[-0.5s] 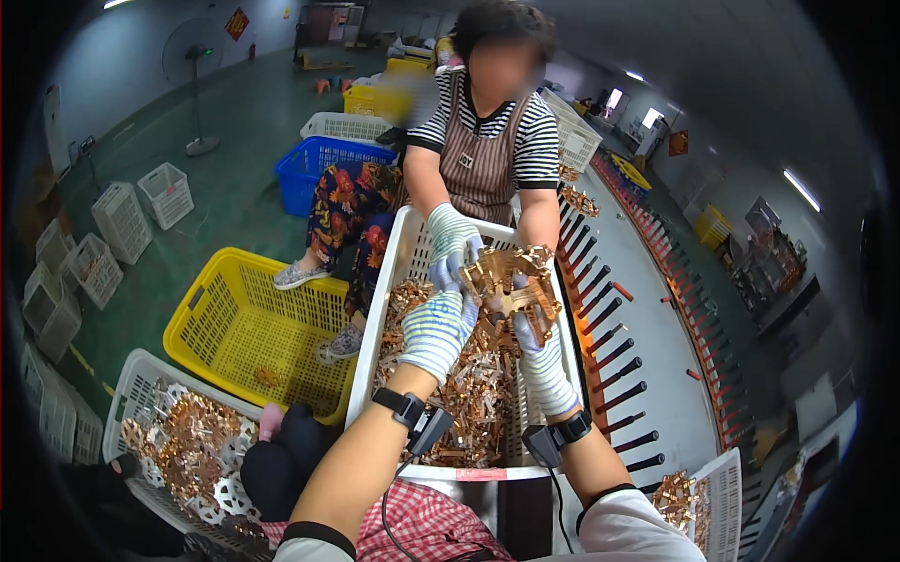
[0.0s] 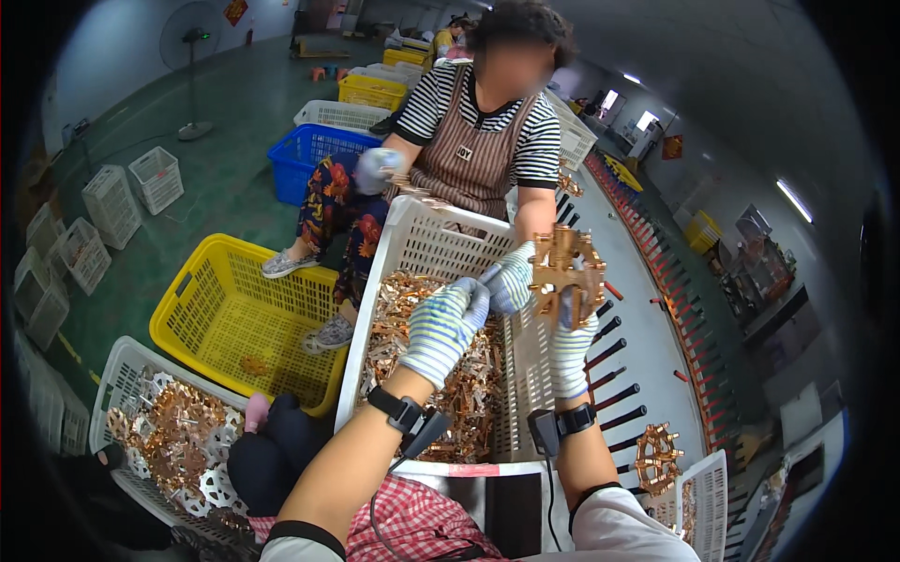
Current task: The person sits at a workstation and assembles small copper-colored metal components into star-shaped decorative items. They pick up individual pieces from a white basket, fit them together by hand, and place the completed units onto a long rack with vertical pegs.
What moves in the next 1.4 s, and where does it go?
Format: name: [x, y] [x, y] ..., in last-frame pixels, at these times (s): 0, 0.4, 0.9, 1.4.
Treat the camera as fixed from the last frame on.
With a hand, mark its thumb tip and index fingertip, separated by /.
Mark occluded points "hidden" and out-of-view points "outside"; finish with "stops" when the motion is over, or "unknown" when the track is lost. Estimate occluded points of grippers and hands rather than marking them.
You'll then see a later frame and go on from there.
copper star-shaped metal assembly: [567, 277] [507, 303] [506, 301] [503, 308]
left hand: [485, 290]/[473, 281] [454, 271]/[447, 275] [455, 273]/[458, 288] [463, 269]/[458, 277]
right hand: [565, 294]/[562, 284] [513, 327]/[513, 305] [511, 320]/[512, 296] [511, 326]/[505, 306]

